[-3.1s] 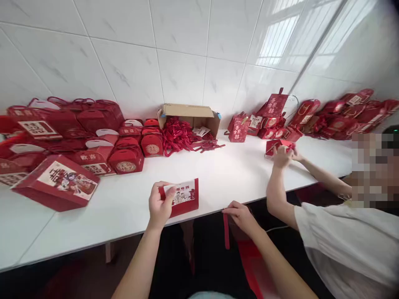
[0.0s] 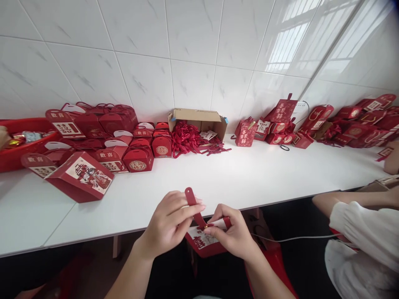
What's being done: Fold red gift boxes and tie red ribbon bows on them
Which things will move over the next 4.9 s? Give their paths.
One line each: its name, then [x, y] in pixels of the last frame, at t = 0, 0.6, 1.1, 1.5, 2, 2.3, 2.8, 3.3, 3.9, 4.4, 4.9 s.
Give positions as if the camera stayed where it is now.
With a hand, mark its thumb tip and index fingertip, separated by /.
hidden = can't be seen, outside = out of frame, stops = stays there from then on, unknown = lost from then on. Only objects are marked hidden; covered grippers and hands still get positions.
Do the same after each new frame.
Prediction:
red gift box with white picture card: [207, 238] [209, 224] [208, 223] [210, 218] [207, 222] [204, 240] [201, 243] [203, 242] [195, 246] [251, 150] [262, 140]
red handle strap: [195, 208] [197, 216] [199, 219] [202, 230] [201, 231] [201, 228] [201, 222] [203, 217] [191, 220] hidden hidden
left hand: [188, 214]/[207, 209] [200, 211]/[204, 204] [202, 217]/[209, 213] [199, 229]/[208, 214] [197, 227]/[198, 218] [194, 230]/[192, 215] [194, 227]/[191, 212] [200, 222]/[196, 211] [181, 222]/[176, 198] [123, 199]/[89, 192] [89, 181]/[67, 189]
right hand: [205, 229]/[214, 228] [206, 223]/[213, 225] [207, 220]/[212, 220] [210, 221]/[211, 222] [207, 228]/[209, 227] [202, 237]/[201, 215] [201, 231]/[206, 228] [203, 223]/[211, 229] [213, 267]/[204, 232] [233, 185]/[238, 178] [233, 188]/[234, 182]

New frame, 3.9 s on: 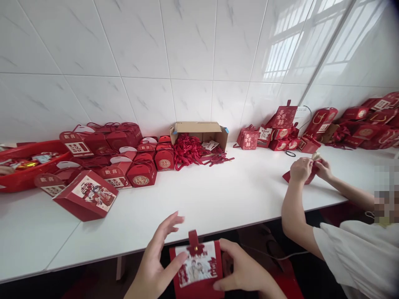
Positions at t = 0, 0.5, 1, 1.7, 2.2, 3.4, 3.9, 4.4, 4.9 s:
red gift box with white picture card: [198, 270] [255, 159] [265, 149] stops
red gift box with wedding couple illustration: [87, 195] [87, 195] [87, 195] [193, 218] [191, 217] hidden [191, 220] [189, 209] [187, 212]
red handle strap: hidden hidden hidden hidden hidden [218, 158] [228, 176] [225, 211] [205, 281]
left hand: [181, 244]/[176, 216] [124, 219]/[92, 213] [93, 199]/[73, 209] [181, 221]/[179, 212] [185, 212]/[173, 194] unknown
right hand: [217, 297]/[207, 254] [238, 198]/[243, 189] [237, 200]/[239, 194] [219, 211]/[218, 193] [206, 204]/[204, 193] [215, 156]/[214, 155] [228, 170]/[229, 169] [230, 206]/[232, 204] [206, 284]/[210, 271]

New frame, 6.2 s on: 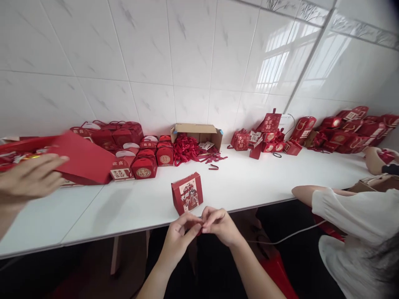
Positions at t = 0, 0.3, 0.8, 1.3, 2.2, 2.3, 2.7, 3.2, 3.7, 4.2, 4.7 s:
red gift box with wedding couple illustration: [188, 194] [188, 194] [188, 194] [188, 194] [196, 208] [196, 208] [195, 209] [197, 210] [201, 219] [193, 232] [200, 222]
red handle strap: [200, 230] [205, 242] [197, 247] [201, 232] [196, 205] [196, 205] [194, 203] [190, 210] [180, 214] [193, 212] [190, 214]
left hand: [201, 226]/[201, 226] [200, 230]/[204, 226] [199, 234]/[199, 245] [184, 210]/[177, 209] [190, 197]/[191, 201] [190, 197]/[191, 200] [190, 197]/[191, 199] [196, 210]/[184, 201] [179, 213]/[178, 217] [187, 210]/[194, 208] [192, 211]/[196, 211]
right hand: [201, 236]/[205, 229] [205, 241]/[207, 233] [200, 247]/[199, 244] [200, 241]/[200, 238] [196, 206]/[197, 204] [194, 203]/[195, 201] [193, 201]/[194, 199] [197, 204]/[206, 206] [200, 213]/[209, 213] [196, 236]/[207, 228] [198, 222]/[208, 220]

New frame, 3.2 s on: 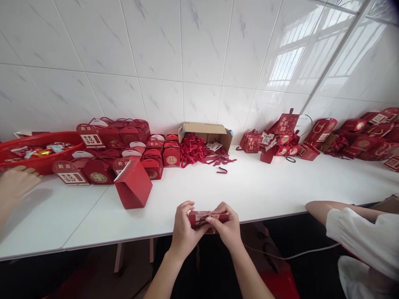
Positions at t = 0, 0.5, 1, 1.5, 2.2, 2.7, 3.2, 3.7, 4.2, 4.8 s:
red gift box with wedding couple illustration: [207, 221] [212, 234] [204, 253] [213, 241] [214, 243] [214, 236] [214, 237] [213, 236] [210, 244] [200, 257]
red handle strap: [199, 221] [189, 228] [204, 228] [201, 231] [201, 235] [204, 249] [203, 251] [204, 250] [203, 247] [200, 243]
left hand: [205, 221]/[193, 209] [188, 227]/[187, 232] [197, 225]/[206, 224] [204, 229]/[208, 228] [204, 231]/[209, 231] [205, 246]/[212, 246] [204, 246]/[212, 248] [206, 247]/[212, 247] [205, 244]/[205, 232] [196, 240]/[198, 230]
right hand: [208, 216]/[217, 217] [211, 228]/[221, 227] [208, 260]/[220, 249] [210, 242]/[222, 239] [211, 243]/[221, 238] [210, 248]/[210, 228] [207, 247]/[207, 234] [209, 248]/[209, 239] [209, 247]/[207, 242] [203, 252]/[204, 232]

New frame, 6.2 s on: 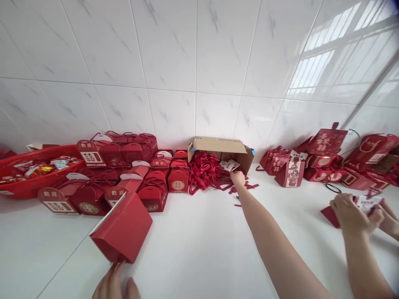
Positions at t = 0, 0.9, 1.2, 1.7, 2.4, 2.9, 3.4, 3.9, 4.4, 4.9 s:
plain red gift box: [123, 228] [122, 228] [169, 242] [220, 283] [220, 289] [221, 281] [222, 282] [222, 284] [223, 280] [221, 279]
white picture card: [232, 165] [251, 186] [263, 237] [267, 262] [222, 276] [220, 271] [221, 270] stops
right hand: [231, 171]/[234, 171] [258, 193]/[263, 191] [270, 245]/[264, 237] [278, 269]/[271, 263] [237, 262]/[229, 250] [230, 257]/[232, 252] [233, 258]/[232, 253] [235, 257]/[234, 253] [253, 196]/[243, 199] [247, 180]/[249, 178]

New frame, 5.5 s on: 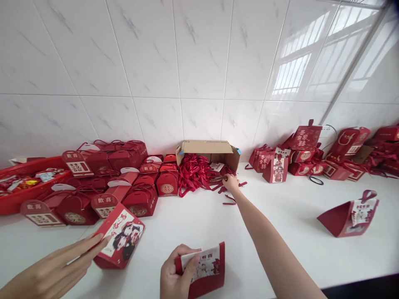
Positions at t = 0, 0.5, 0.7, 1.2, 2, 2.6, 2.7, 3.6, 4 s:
plain red gift box: [203, 271] [202, 273] [203, 274] [203, 277] [199, 276] outside outside outside outside
white picture card: [203, 264] [202, 265] [202, 267] [202, 267] [199, 265] outside outside [200, 293] [200, 293]
red handle strap: [219, 183] [220, 181] [220, 184] [216, 211] outside outside outside outside outside
left hand: [198, 254]/[196, 259] [198, 254]/[196, 258] [198, 254]/[196, 258] [199, 255]/[195, 258] [196, 251]/[191, 254] outside/[205, 291] outside/[205, 290] outside outside
right hand: [223, 178]/[225, 175] [229, 180]/[226, 180] [230, 184]/[231, 181] [230, 213]/[231, 212] [269, 278]/[266, 293] outside outside [239, 287]/[239, 294] outside

